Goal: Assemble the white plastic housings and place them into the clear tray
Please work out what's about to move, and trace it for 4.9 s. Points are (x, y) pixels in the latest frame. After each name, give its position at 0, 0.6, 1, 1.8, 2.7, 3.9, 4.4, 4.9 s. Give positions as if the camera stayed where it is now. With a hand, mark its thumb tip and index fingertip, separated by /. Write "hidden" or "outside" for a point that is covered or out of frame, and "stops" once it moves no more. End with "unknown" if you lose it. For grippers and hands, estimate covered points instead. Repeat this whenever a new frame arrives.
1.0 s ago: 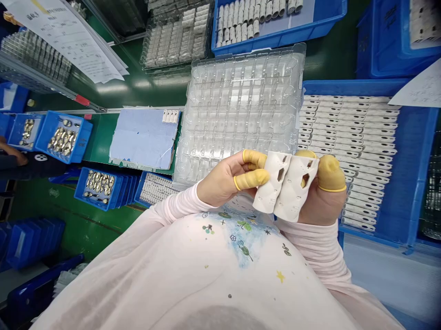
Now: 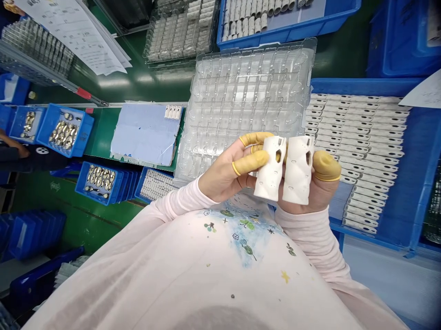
white plastic housing: (271, 169) (273, 151) (270, 149) (254, 152) (216, 168) stops
white plastic housing: (298, 170) (298, 156) (295, 153) (271, 155) (230, 169) stops
left hand: (271, 148)/(269, 138) (246, 146)/(258, 136) (247, 145)/(258, 137) (241, 142)/(251, 134) (216, 167)/(220, 159) (191, 152)/(189, 142) stops
right hand: (323, 147)/(302, 171) (305, 138)/(283, 143) (288, 139)/(278, 142) (286, 137)/(277, 145) (228, 168)/(226, 163) (349, 183)/(360, 180) (342, 186)/(352, 183) unknown

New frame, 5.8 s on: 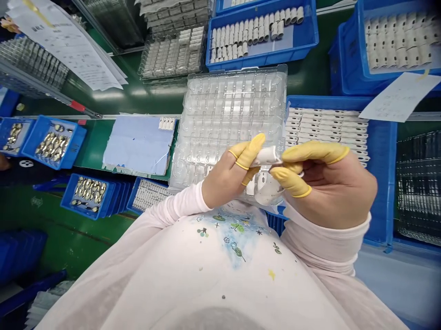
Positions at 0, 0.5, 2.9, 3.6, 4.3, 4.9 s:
white plastic housing: (265, 156) (260, 173) (256, 191) (249, 175) (247, 174) (251, 178)
white plastic housing: (266, 188) (271, 185) hidden (267, 179) (268, 179) (273, 181)
left hand: (253, 167)/(266, 138) (259, 193)/(270, 170) (260, 212)/(268, 187) (251, 189)/(252, 165) (245, 165)/(253, 168) (250, 166)/(252, 166)
right hand: (267, 170)/(284, 157) (289, 171)/(290, 153) unknown

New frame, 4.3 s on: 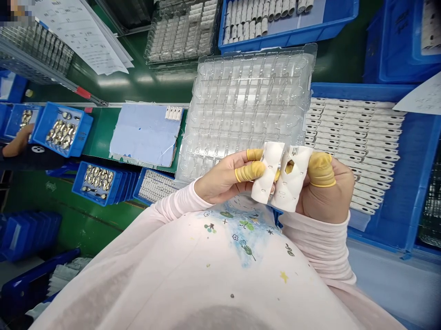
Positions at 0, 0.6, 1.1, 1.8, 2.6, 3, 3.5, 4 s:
white plastic housing: (267, 172) (271, 176) (269, 174) (274, 170) (281, 145) (277, 143) (273, 144) (242, 150)
white plastic housing: (291, 179) (300, 179) (299, 185) (301, 168) (303, 154) (299, 148) (292, 146) (263, 155)
left hand: (268, 162)/(273, 165) (274, 164)/(271, 162) (277, 164)/(264, 162) (272, 152)/(270, 153) (251, 143)/(264, 132) (249, 142)/(261, 132) (247, 144)/(257, 134) (234, 137)/(239, 131)
right hand: (318, 154)/(295, 173) (331, 150)/(305, 180) (315, 173)/(302, 182) unknown

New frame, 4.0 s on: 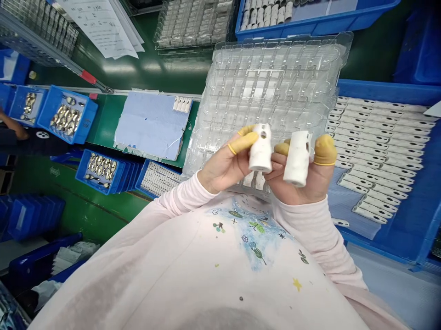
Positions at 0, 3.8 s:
white plastic housing: (298, 158) (217, 161)
right hand: (319, 137)/(303, 156) (321, 139)/(349, 137)

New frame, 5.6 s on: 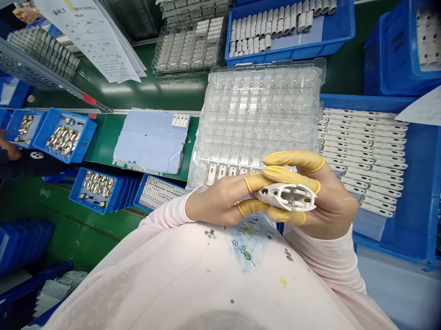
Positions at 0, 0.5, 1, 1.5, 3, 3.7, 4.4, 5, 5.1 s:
white plastic housing: (267, 193) (269, 205) (268, 205) (259, 175) (256, 177) (260, 172) (269, 154) (249, 156) (226, 153)
white plastic housing: (292, 197) (295, 217) (295, 217) (294, 171) (281, 181) (289, 169) (295, 159) (264, 163) (260, 164)
left hand: (268, 213)/(291, 193) (263, 214)/(285, 201) (263, 212)/(284, 200) (267, 193)/(260, 171) (259, 164)/(255, 167) (262, 159)/(263, 155) (246, 150)/(259, 141) (238, 147)/(243, 144) (225, 144)/(225, 142)
right hand: (260, 205)/(273, 171) (257, 223)/(267, 191) (259, 222)/(274, 186) (265, 186)/(286, 176) (309, 154)/(277, 197) unknown

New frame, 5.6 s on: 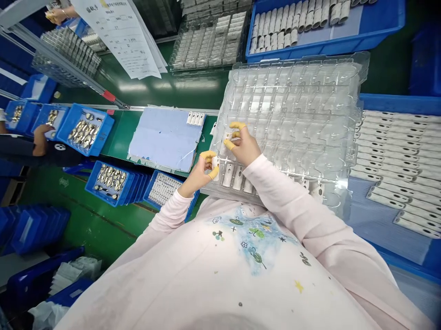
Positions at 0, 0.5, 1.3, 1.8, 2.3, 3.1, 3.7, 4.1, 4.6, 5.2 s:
white plastic housing: (228, 138) (227, 145) stops
white plastic housing: hidden hidden hidden (374, 191) (375, 188) (353, 162) (332, 187) (338, 198) (333, 222) (328, 219)
white plastic housing: hidden hidden hidden hidden (368, 196) (362, 193) (347, 213) (355, 212) (366, 223) (381, 239)
left hand: (220, 168)/(215, 157) (216, 170)/(220, 162) (209, 168)/(212, 159) (204, 165)/(206, 156) (243, 168)/(251, 159) (320, 172)/(355, 144) (345, 216)/(344, 190) (343, 229)/(345, 193) (319, 225)/(378, 215) (319, 227)/(390, 211)
right hand: (225, 143)/(227, 131) (225, 146)/(223, 137) (407, 177)/(419, 181) (381, 185)/(394, 190) (399, 172)/(410, 174) (361, 158)/(383, 163) (359, 165)/(380, 150) (376, 193)/(433, 158) unknown

